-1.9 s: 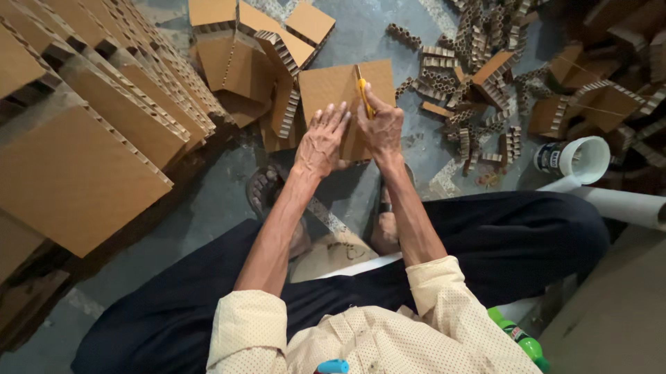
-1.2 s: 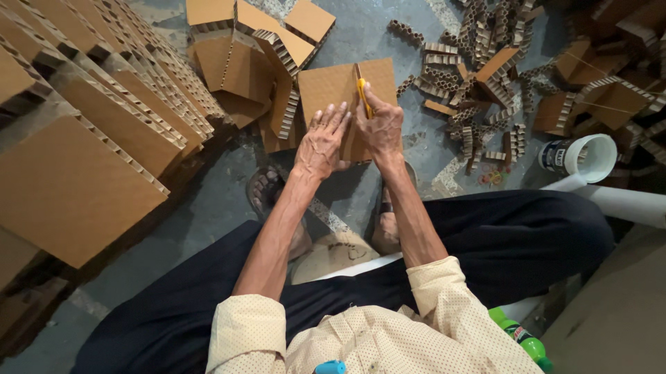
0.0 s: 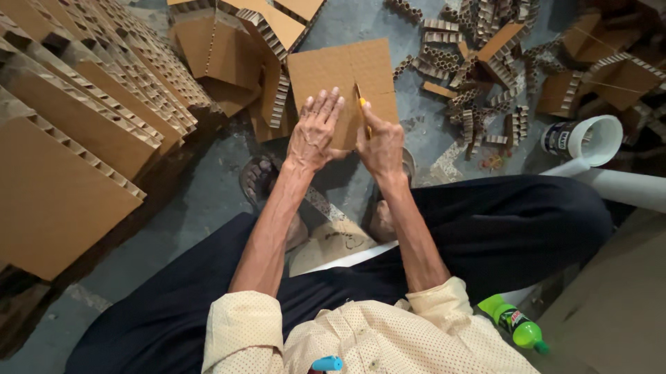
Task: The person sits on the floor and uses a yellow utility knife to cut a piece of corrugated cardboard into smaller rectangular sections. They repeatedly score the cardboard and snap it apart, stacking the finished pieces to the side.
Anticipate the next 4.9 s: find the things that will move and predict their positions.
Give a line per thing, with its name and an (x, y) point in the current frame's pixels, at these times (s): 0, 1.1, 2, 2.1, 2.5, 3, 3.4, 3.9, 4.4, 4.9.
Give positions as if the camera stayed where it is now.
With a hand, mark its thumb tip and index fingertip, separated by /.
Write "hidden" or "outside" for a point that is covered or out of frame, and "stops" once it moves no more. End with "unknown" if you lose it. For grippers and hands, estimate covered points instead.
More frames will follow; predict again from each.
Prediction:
yellow utility knife: (364, 110) (368, 159) (361, 82) (361, 83) (364, 72) (360, 73) (368, 137) (375, 181) (408, 138) (429, 152)
rectangular honeycomb cardboard piece: (349, 124) (349, 124) (349, 124) (349, 124) (349, 124) (349, 124) (349, 124) (349, 124) (348, 124) (360, 153)
left hand: (342, 154)/(340, 98) (342, 155)/(336, 97) (337, 152)/(339, 100) (329, 132)/(342, 95) (341, 154)/(342, 99) (344, 154)/(342, 98) (345, 155)/(339, 97) (343, 153)/(339, 93) (338, 159)/(334, 100) (366, 149)/(359, 129)
right hand: (363, 119)/(364, 98) (366, 172)/(367, 154) (358, 89)/(364, 67) (360, 90)/(365, 69) (363, 79)/(365, 56) (361, 81)/(359, 60) (368, 144)/(367, 130) (377, 180)/(385, 162) (387, 135)/(403, 130) (412, 144)/(409, 135)

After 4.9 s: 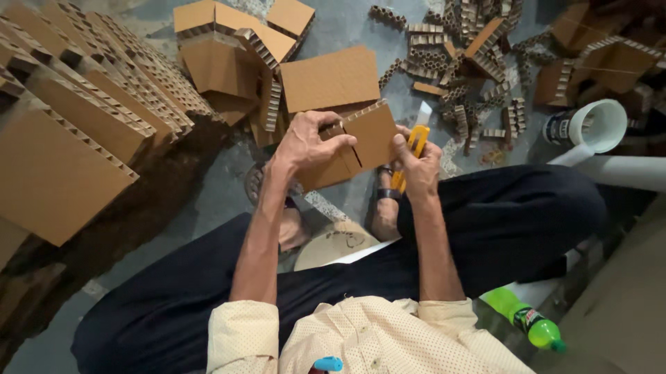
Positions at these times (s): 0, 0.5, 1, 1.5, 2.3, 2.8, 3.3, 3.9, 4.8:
yellow utility knife: (415, 143) (388, 154) (369, 148) (492, 101) (414, 113) (415, 128) (369, 155) (492, 90) (369, 107)
rectangular honeycomb cardboard piece: (346, 148) (330, 160) (335, 177) (247, 64) (221, 76) stops
rectangular honeycomb cardboard piece: (330, 80) (330, 80) (330, 80) (330, 80) (356, 84) (363, 133) (328, 160) (314, 122) (226, 80)
left hand: (350, 143)/(344, 125) (341, 128)/(320, 140) (350, 183)/(347, 161) (268, 111)/(214, 61) (349, 121)/(333, 45) (360, 154)/(353, 136) (338, 147)/(321, 156) (310, 161)/(287, 118) (337, 159)/(315, 104)
right hand: (397, 137)/(394, 129) (360, 151)/(365, 137) (349, 157)/(358, 144) (481, 93)/(505, 86) (393, 99)/(405, 95) (407, 109)/(395, 112) (342, 158)/(347, 136) (498, 72)/(494, 69) (363, 115)/(368, 105)

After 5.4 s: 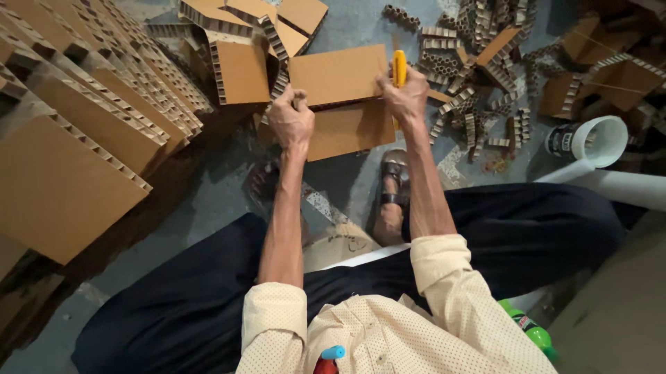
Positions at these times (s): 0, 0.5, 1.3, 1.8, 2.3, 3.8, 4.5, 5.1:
yellow utility knife: (400, 71) (393, 73) (412, 77) (396, 86) (436, 102) (416, 120) (420, 142) (382, 170)
rectangular honeycomb cardboard piece: (339, 76) (339, 75) (337, 71) (338, 74) (366, 62) (333, 84) (339, 69) (342, 77)
rectangular honeycomb cardboard piece: (348, 130) (348, 130) (348, 130) (349, 126) (362, 111) (344, 135) (358, 131) (355, 131)
left hand: (302, 97)/(300, 89) (311, 110)/(293, 93) (302, 101)/(294, 112) (304, 99)/(298, 108) (305, 86)/(303, 92) (298, 114)/(286, 105) (336, 109)/(330, 65) (328, 109)/(329, 61)
right hand: (380, 73)/(390, 71) (379, 80)/(388, 71) (398, 77)/(398, 79) (381, 86)/(388, 88) (418, 95)/(420, 85) (395, 114)/(403, 109) (403, 131)/(405, 137) (373, 139)/(375, 143)

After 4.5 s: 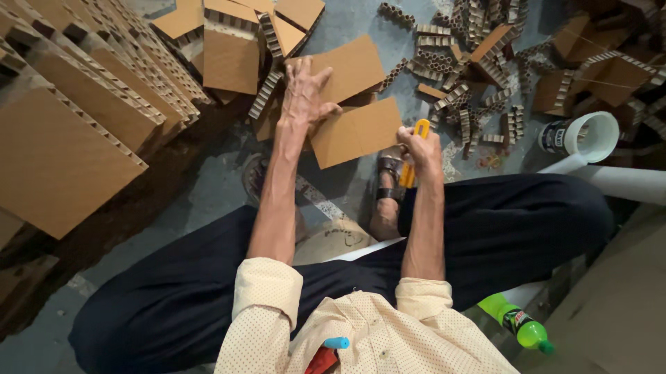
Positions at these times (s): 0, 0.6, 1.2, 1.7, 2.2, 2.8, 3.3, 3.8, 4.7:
yellow utility knife: (416, 143) (379, 171) (369, 164) (393, 101) (391, 93) (389, 95) (390, 97) (391, 95) (341, 79)
rectangular honeycomb cardboard piece: (356, 132) (352, 132) (352, 123) (347, 122) stops
left hand: (335, 110)/(329, 68) (327, 110)/(328, 64) (341, 152)/(334, 82) (342, 158)/(336, 91) (343, 159)/(338, 98) (341, 159)/(337, 97) (340, 160)/(336, 98) (339, 159)/(335, 98) (337, 151)/(333, 96)
right hand: (400, 133)/(402, 139) (371, 140)/(372, 144) (368, 133)/(370, 138) (374, 101)/(398, 81) (369, 103)/(386, 92) (368, 107)/(383, 95) (369, 107)/(383, 95) (369, 105)/(384, 93) (339, 85)/(340, 65)

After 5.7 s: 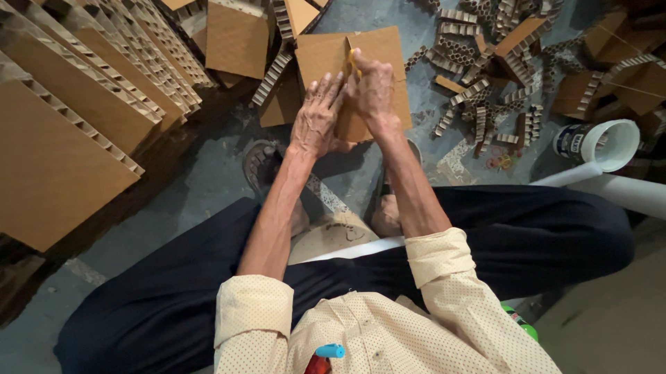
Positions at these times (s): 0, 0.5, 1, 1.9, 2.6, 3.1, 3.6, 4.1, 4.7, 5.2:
yellow utility knife: (354, 62) (371, 149) (388, 159) (368, 76) (367, 60) (366, 67) (373, 94) (375, 116) (379, 143) (381, 156)
left hand: (346, 151)/(344, 85) (345, 151)/(343, 85) (344, 154)/(340, 90) (346, 154)/(346, 90) (339, 134)/(347, 88) (346, 149)/(345, 88) stops
right hand: (352, 67)/(352, 57) (371, 161)/(370, 144) (388, 169)/(392, 145) (369, 83)/(371, 58) (367, 74)/(368, 55) (369, 84)/(367, 61) (377, 107)/(373, 84) (378, 133)/(378, 111) (383, 157)/(381, 136) (382, 171)/(381, 151)

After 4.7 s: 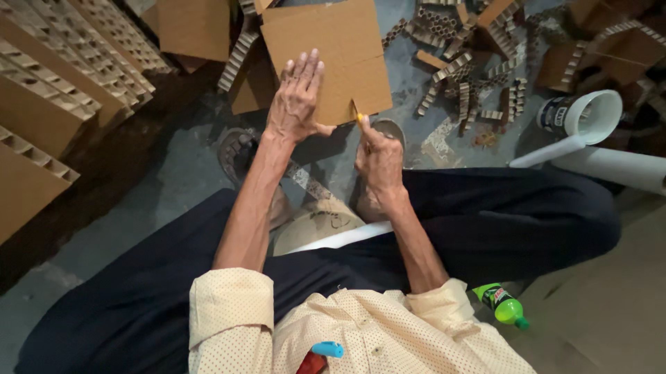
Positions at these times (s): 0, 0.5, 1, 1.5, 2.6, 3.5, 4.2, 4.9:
yellow utility knife: (361, 122) (363, 135) (360, 147) (367, 41) (347, 30) (366, 113) (397, 75) (412, 129)
rectangular honeycomb cardboard piece: (335, 92) (335, 92) (335, 92) (335, 92) (335, 92) (335, 92) (346, 84) (370, 169)
left hand: (329, 134)/(318, 61) (325, 132)/(319, 62) (325, 138)/(313, 76) (337, 112)/(333, 42) (325, 113)/(325, 52) (332, 115)/(326, 45) (331, 68)/(278, 52) (351, 133)/(343, 113)
right hand: (365, 136)/(362, 114) (365, 151)/(363, 130) (362, 162)/(361, 143) (364, 50)/(372, 20) (346, 39)/(346, 19) (367, 129)/(366, 108) (379, 78)/(391, 81) (392, 105)/(383, 103)

